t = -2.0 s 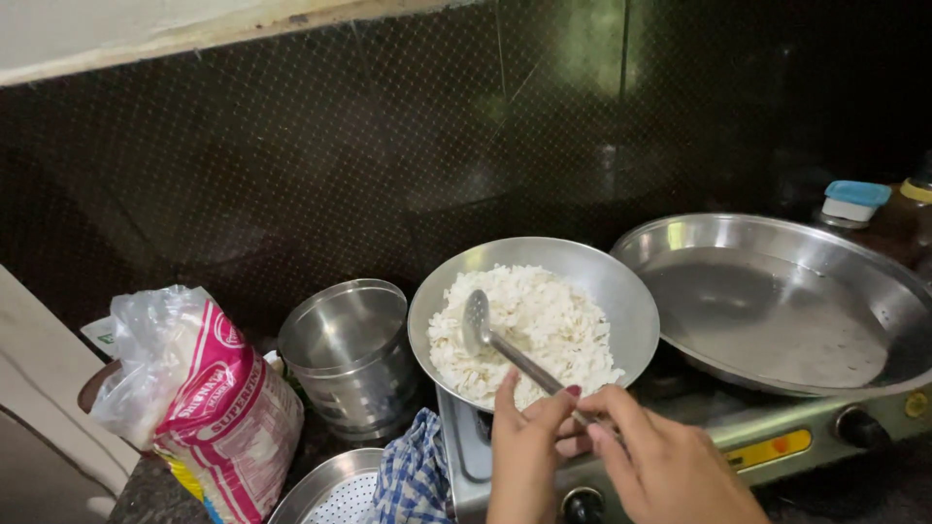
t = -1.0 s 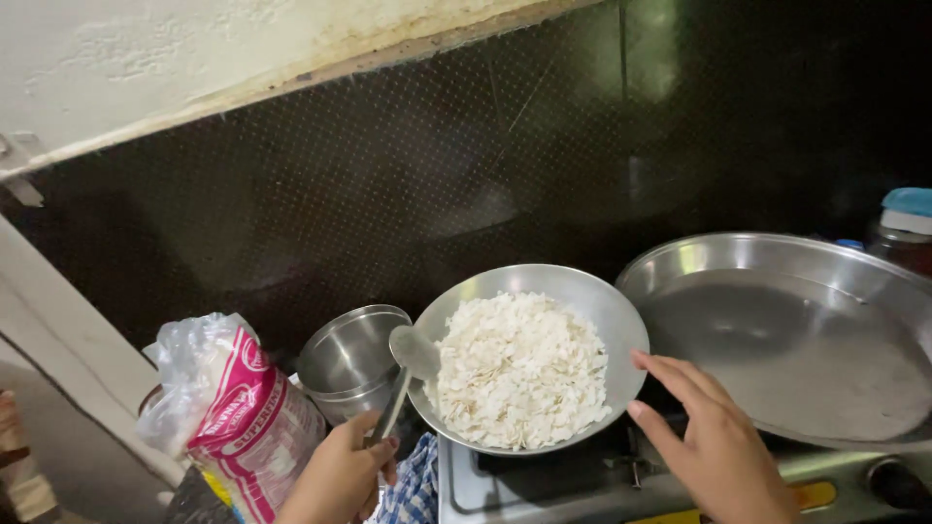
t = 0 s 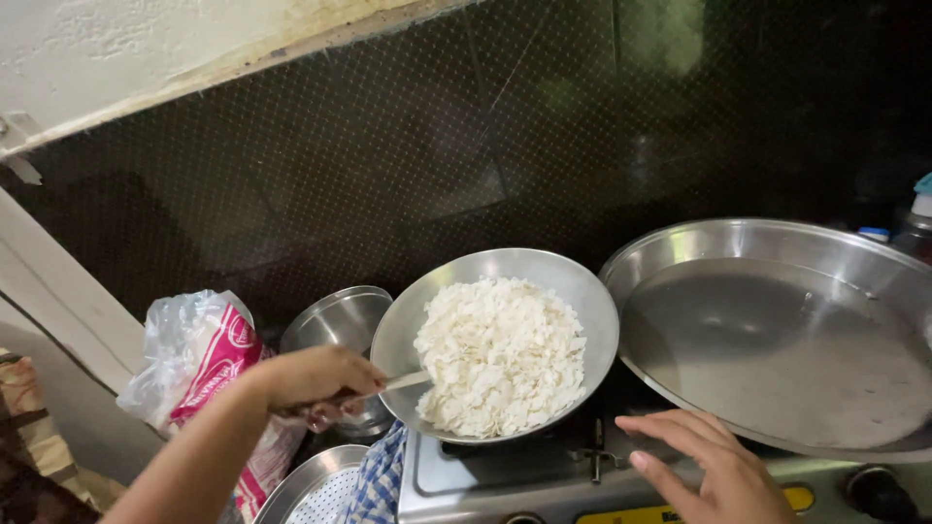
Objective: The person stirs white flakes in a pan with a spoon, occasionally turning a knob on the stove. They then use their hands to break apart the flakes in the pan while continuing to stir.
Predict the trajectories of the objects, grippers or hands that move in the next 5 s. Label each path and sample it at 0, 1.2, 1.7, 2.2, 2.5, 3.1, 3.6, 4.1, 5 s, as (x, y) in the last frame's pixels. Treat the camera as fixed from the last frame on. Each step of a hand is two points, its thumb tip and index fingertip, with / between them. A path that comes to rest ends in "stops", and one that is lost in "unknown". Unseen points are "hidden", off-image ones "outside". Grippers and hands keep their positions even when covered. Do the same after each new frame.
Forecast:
steel slotted spoon: (382, 387) (432, 399) (387, 376) (459, 391) (482, 405) (540, 299) (563, 336) (531, 346) (544, 370)
white rice flakes: (501, 357) (506, 360) (508, 360) (467, 377) (467, 377) (467, 377) (465, 394) (464, 390) (436, 386)
left hand: (370, 394)/(388, 400) (430, 414)/(451, 394) (387, 401)/(398, 385) (468, 400)/(475, 376) (519, 433)/(489, 380) (436, 449)/(436, 401) (361, 395)/(357, 378) (350, 389)/(360, 383) (316, 386)/(346, 380)
right hand: (631, 457)/(626, 422) (629, 468)/(623, 438) (630, 449)/(621, 419) (494, 386)/(481, 375) (479, 411)/(475, 385) (580, 317)/(550, 289) (577, 344)/(562, 324) (548, 348)/(555, 341) (560, 383)/(557, 365)

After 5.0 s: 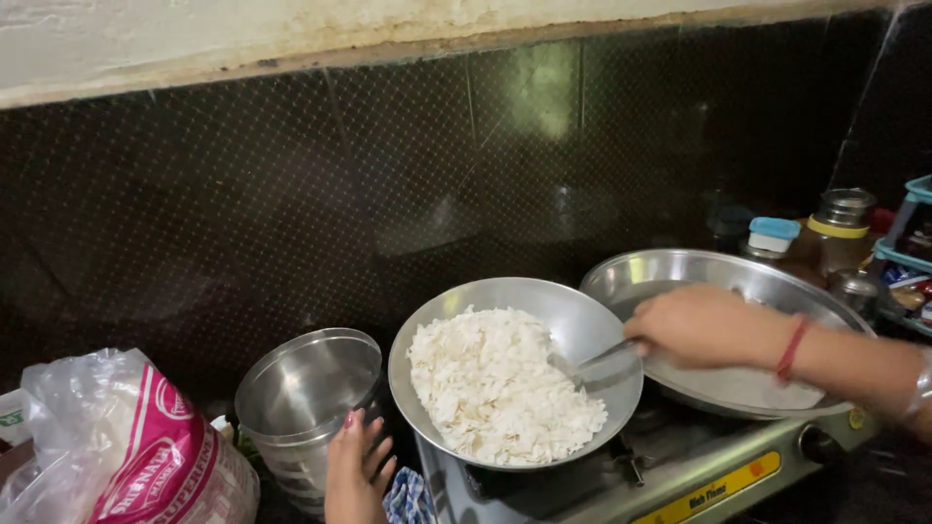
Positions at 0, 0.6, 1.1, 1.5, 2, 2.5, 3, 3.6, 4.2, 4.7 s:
steel slotted spoon: (623, 346) (589, 337) (564, 401) (594, 389) (568, 337) (636, 352) (564, 352) (596, 347) (567, 259) (493, 315)
white rice flakes: (504, 387) (495, 384) (497, 368) (496, 373) (497, 375) (493, 379) (486, 377) (496, 378) (498, 380) (510, 381)
left hand: (346, 419)/(358, 413) (341, 423)/(351, 415) (351, 409)/(382, 415) (345, 419)/(377, 415) (343, 416)/(375, 415) (350, 416)/(386, 416) (342, 420)/(374, 420) (353, 415)/(385, 416) (363, 421)/(393, 430) (367, 421)/(398, 424)
right hand: (648, 351)/(630, 340) (608, 327)/(616, 342) (603, 391)/(586, 391) (608, 394)/(603, 387) (610, 338)/(580, 322) (675, 350)/(652, 333) (599, 353)/(598, 353) (628, 338)/(624, 336) (592, 254)/(586, 251) (542, 277)/(516, 289)

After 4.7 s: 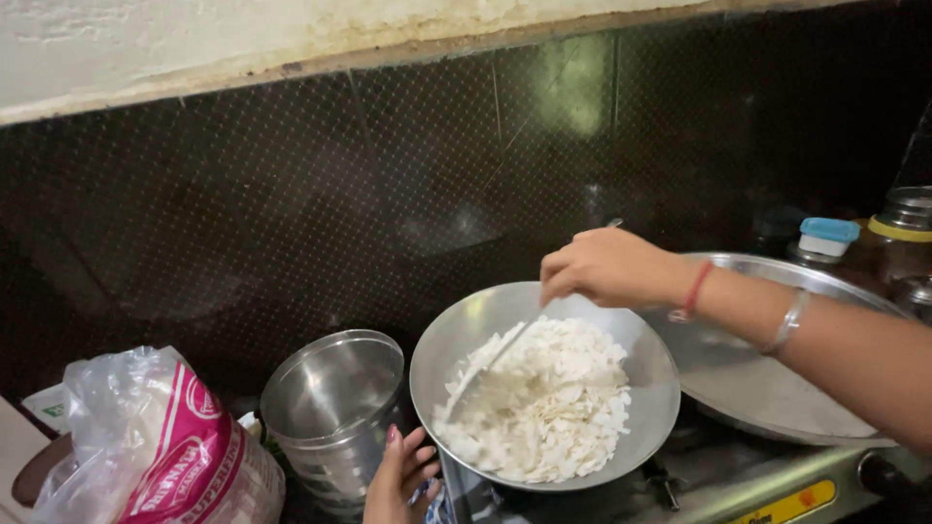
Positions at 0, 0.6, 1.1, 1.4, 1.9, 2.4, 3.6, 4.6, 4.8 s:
steel slotted spoon: (521, 330) (658, 307) (626, 283) (649, 279) (600, 353) (650, 311) (638, 331) (637, 417) (640, 381)
white rice flakes: (539, 402) (542, 390) (539, 392) (533, 393) (527, 400) (535, 396) (516, 387) (525, 376) (525, 376)
left hand: (389, 433)/(420, 435) (388, 437)/(417, 438) (386, 433)/(411, 439) (395, 431)/(411, 438) (395, 437)/(422, 438) (394, 441)/(418, 442) (397, 445)/(405, 436) (398, 442)/(402, 446) (395, 444)/(396, 449)
right hand: (576, 291)/(548, 303) (719, 279)/(667, 290) (685, 288)/(651, 275) (708, 293)/(672, 264) (640, 354)/(620, 348) (691, 308)/(677, 306) (675, 338)/(677, 345) (653, 427)/(639, 417) (650, 386)/(650, 366)

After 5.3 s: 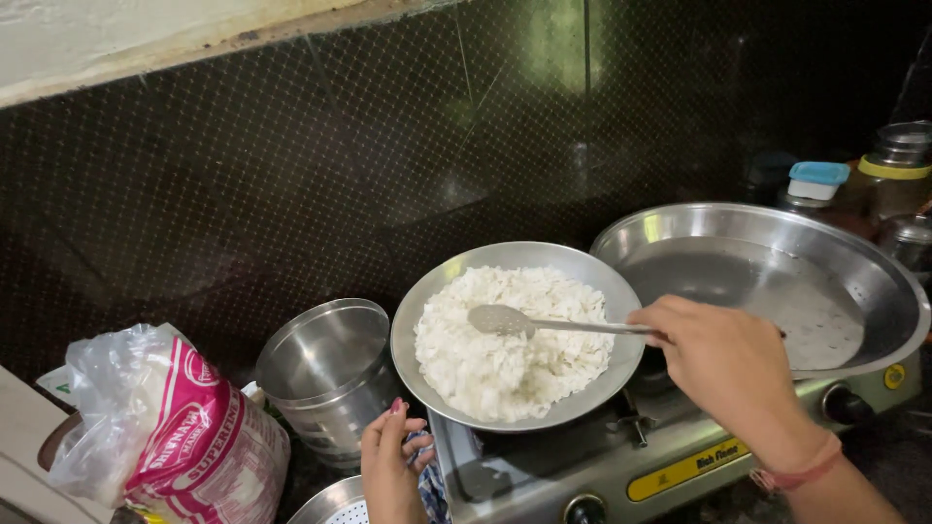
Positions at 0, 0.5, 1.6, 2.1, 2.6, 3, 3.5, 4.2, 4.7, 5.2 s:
steel slotted spoon: (604, 327) (618, 329) (626, 336) (641, 374) (640, 382) (625, 377) (633, 337) (645, 261) (571, 325) (610, 278)
white rice flakes: (511, 342) (512, 342) (526, 343) (523, 343) (522, 341) (508, 340) (502, 359) (499, 356) (487, 354) (499, 353)
left hand: (397, 409)/(401, 409) (398, 408)/(402, 410) (410, 408)/(412, 404) (419, 413)/(419, 407) (426, 419)/(423, 408) (422, 426)/(415, 416) (404, 445)/(400, 439) (393, 423)/(392, 418) (386, 427)/(386, 420) (384, 432)/(382, 426)
right hand: (654, 335)/(630, 316) (651, 344)/(639, 333) (661, 362)/(648, 336) (697, 409)/(677, 371) (697, 431)/(689, 392) (710, 434)/(699, 404) (718, 382)/(719, 355) (701, 282)/(656, 251) (585, 330)/(599, 320) (649, 278)/(667, 297)

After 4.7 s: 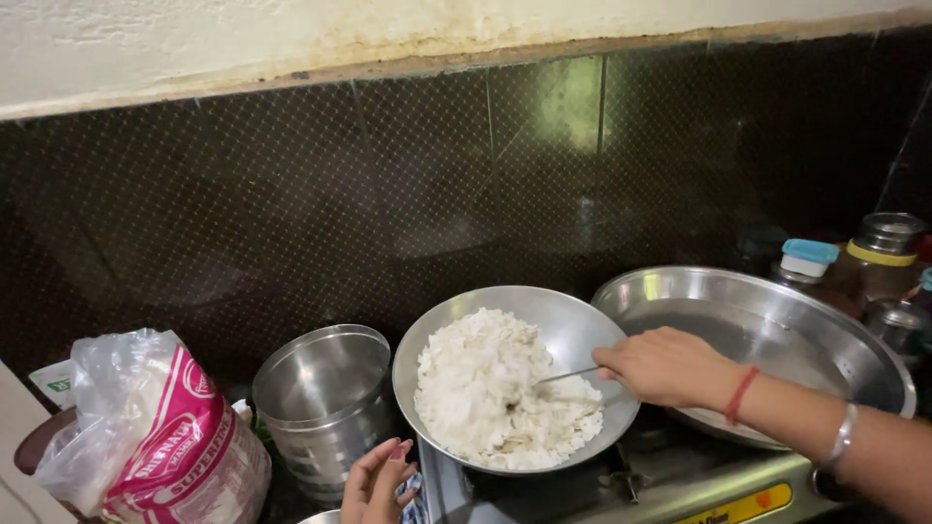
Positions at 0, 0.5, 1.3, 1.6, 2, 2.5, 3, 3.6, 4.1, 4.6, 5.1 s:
steel slotted spoon: (585, 370) (622, 330) (588, 382) (592, 353) (597, 354) (582, 278) (510, 331) (612, 261) (623, 298) (599, 349) (610, 335)
left hand: (394, 455)/(392, 449) (390, 460)/(387, 454) (387, 444)/(394, 434) (389, 450)/(393, 437) (390, 447)/(391, 437) (380, 445)/(383, 441) (351, 453)/(378, 452) (374, 444)/(401, 448) (376, 449)/(401, 454) stops
right hand: (600, 376)/(611, 368) (659, 333)/(674, 354) (610, 386)/(619, 385) (622, 351)/(628, 362) (635, 346)/(629, 346) (616, 270)/(608, 266) (572, 299)/(540, 303) (666, 259)/(634, 248) (648, 301)/(620, 290) (643, 347)/(610, 341) (642, 338)/(643, 341)

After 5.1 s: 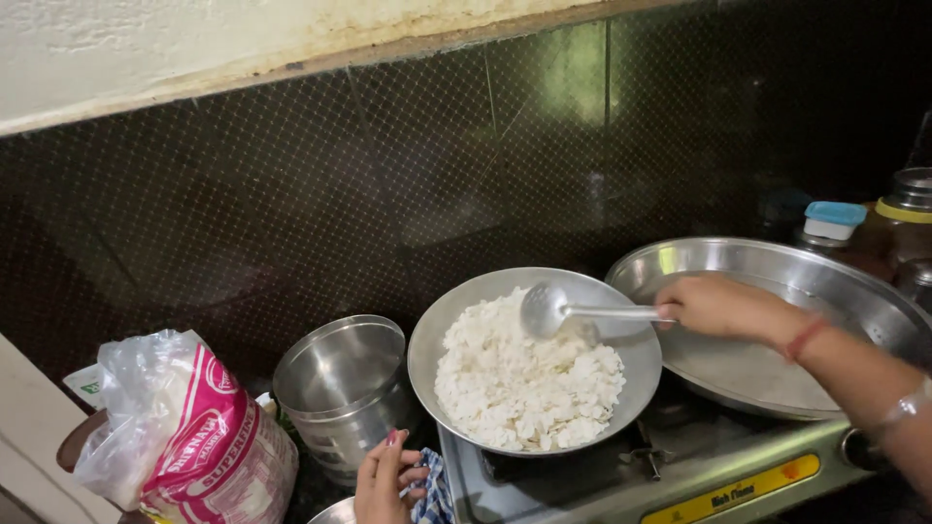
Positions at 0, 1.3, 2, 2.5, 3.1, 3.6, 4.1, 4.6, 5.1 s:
steel slotted spoon: (623, 313) (602, 395) (602, 395) (602, 395) (602, 395) (602, 395) (602, 395) hidden hidden
white rice flakes: (527, 374) (508, 363) stops
left hand: (394, 439)/(402, 439) (489, 335)/(500, 330) (530, 358)/(520, 354) (524, 361)/(519, 359) (519, 375)/(520, 368) (531, 374)/(534, 383) (521, 363)/(524, 371) (506, 369)/(507, 372) (510, 362)/(516, 380)
right hand: (657, 315)/(658, 317) (645, 374)/(643, 357) (547, 369)/(532, 352) (555, 405)/(554, 355) (530, 387)/(526, 361) (541, 379)/(535, 365) (536, 374)/(532, 357) (515, 381)/(510, 359) (526, 364)/(521, 355)

